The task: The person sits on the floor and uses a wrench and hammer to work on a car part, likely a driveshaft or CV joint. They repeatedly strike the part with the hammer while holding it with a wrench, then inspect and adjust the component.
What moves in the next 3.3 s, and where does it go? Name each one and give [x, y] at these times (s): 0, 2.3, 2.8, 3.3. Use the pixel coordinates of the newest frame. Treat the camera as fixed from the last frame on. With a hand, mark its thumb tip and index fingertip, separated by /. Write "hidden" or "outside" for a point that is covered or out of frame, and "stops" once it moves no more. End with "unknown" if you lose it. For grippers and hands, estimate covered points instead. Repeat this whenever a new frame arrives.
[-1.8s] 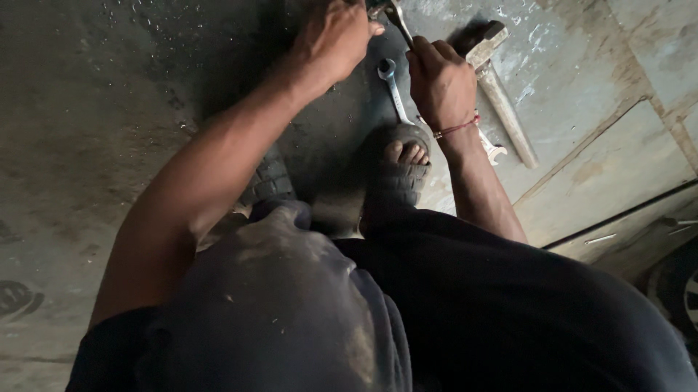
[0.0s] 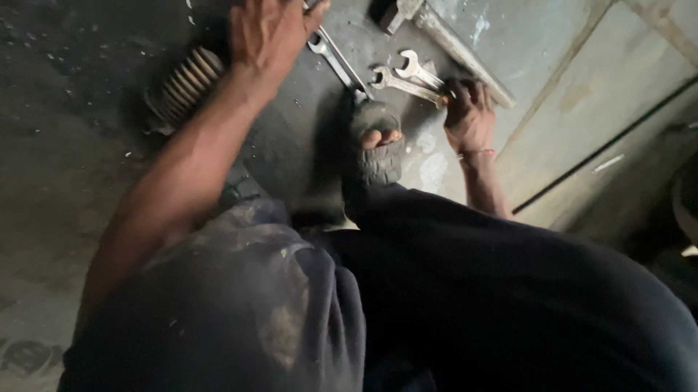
large silver open-end wrench: [340, 60] [338, 33] [334, 36] [337, 54]
right hand: [452, 96]/[452, 80] [345, 85]/[360, 72] [337, 106]/[345, 107] [423, 101]/[433, 84]

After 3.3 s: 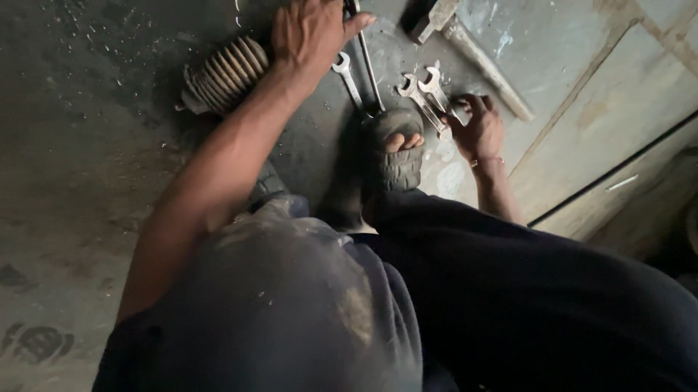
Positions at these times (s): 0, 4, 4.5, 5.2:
tie rod assembly with ribbed rubber boot: hidden [282, 40] [287, 35] [295, 27]
long silver open-end wrench: [445, 103] outside outside [422, 19]
right hand: [448, 109]/[459, 93] outside [431, 32]/outside [417, 51]/[431, 27]

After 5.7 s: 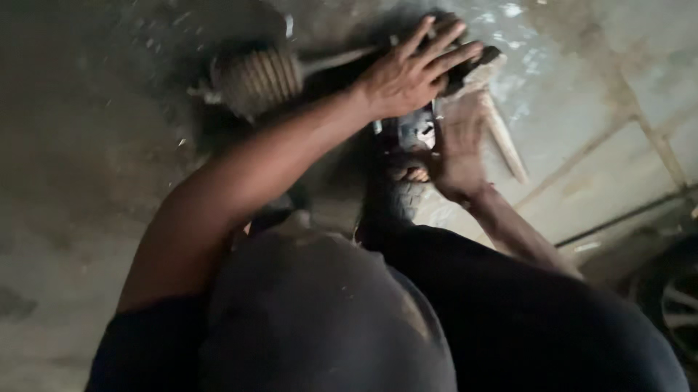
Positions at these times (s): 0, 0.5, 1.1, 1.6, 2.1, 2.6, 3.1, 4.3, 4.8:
tie rod assembly with ribbed rubber boot: [344, 58] [340, 52] [351, 54] [377, 36] [413, 62] [458, 116] [470, 45] outside outside
small sledge hammer: [496, 120] [496, 120] [496, 120] [496, 120] [496, 120] [496, 120] [496, 120] [480, 106] [593, 61]
long silver open-end wrench: [437, 109] [431, 75] [438, 80] [454, 65] [461, 45] [485, 60] [567, 29] outside outside
left hand: [446, 87]/[459, 60] [412, 80]/[412, 19] [398, 74]/[377, 25] [416, 69]/[413, 0] [443, 78]/[438, 25] [519, 158]/[514, 49] [543, 75]/[516, 25] outside outside
right hand: [412, 128]/[447, 69] [423, 126]/[429, 108] [432, 125]/[435, 120] [440, 100]/[440, 106] [441, 74]/[445, 86] [480, 72]/[468, 27] [570, 66]/[555, 19] [474, 114]/[490, 108] [596, 90]/[577, 97]

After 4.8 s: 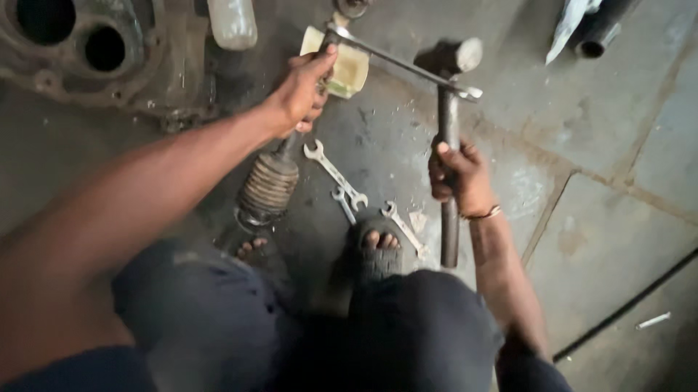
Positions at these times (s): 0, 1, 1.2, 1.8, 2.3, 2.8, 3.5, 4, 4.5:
tie rod assembly with ribbed rubber boot: [306, 107] [314, 139] [312, 153] [337, 180] [361, 184] [367, 205] [365, 216] [368, 223] [345, 210]
small sledge hammer: [449, 142] [453, 184] [444, 201] [436, 202] [436, 202] [457, 201] [436, 183] [490, 189] [463, 191]
long silver open-end wrench: [404, 64] [410, 97] [408, 119] [392, 168] [375, 143] [389, 153] [398, 153] [413, 167] [414, 152]
left hand: [337, 48]/[333, 81] [345, 77]/[334, 109] [343, 102]/[330, 132] [357, 159]/[356, 167] [376, 171]/[377, 184] [388, 194]/[384, 195] [395, 200]/[388, 205] [409, 215]/[395, 214] [392, 202]/[374, 190]
right hand: [447, 153]/[443, 160] [442, 185]/[448, 183] [445, 194]/[460, 183] [405, 189]/[404, 171] [386, 191]/[391, 170] [447, 205]/[459, 198] [444, 192]/[457, 201] [479, 205]/[481, 202] [448, 176]/[467, 159]

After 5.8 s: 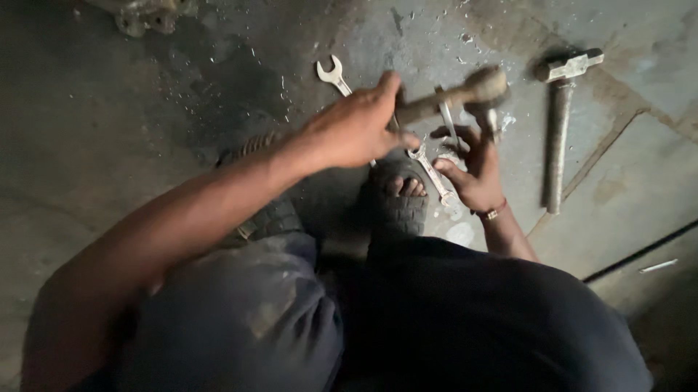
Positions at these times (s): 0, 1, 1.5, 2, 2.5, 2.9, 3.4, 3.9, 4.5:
tie rod assembly with ribbed rubber boot: [365, 122] [342, 131] [372, 123] [408, 125] [398, 166] [408, 121] [357, 101] [326, 81] [313, 95]
long silver open-end wrench: [448, 120] [427, 130] [448, 98] [442, 55] [473, 177] stops
left hand: [411, 143]/[389, 100] [370, 151]/[324, 142] [385, 112]/[352, 149] [430, 110]/[409, 140] [407, 126]/[414, 160] [420, 107]/[391, 144] [386, 134]/[341, 127] [337, 127]/[313, 102] [330, 121]/[313, 96]
right hand: [442, 161]/[464, 126] [426, 137]/[420, 125] [472, 147]/[477, 133] [465, 89]/[433, 93] [418, 82]/[407, 105] [479, 102]/[469, 80] outside/[497, 6] [517, 66]/outside [565, 38]/outside

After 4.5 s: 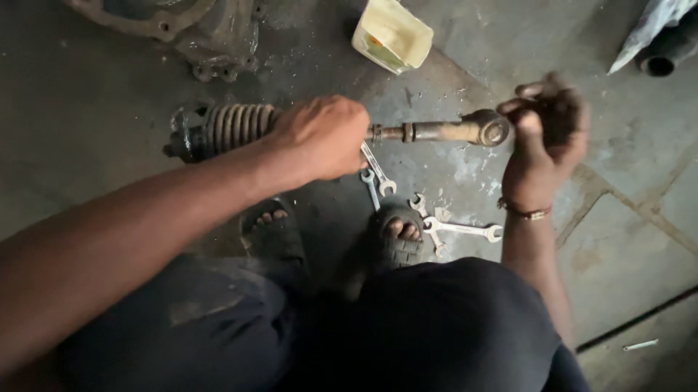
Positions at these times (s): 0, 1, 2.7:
tie rod assembly with ribbed rubber boot: [344, 133] [359, 138] [379, 137]
left hand: [353, 155]/[341, 135] [354, 166]/[347, 152] [377, 175]/[351, 157]
right hand: [528, 110]/[543, 80] [577, 125]/[495, 85] [575, 151]/[536, 104]

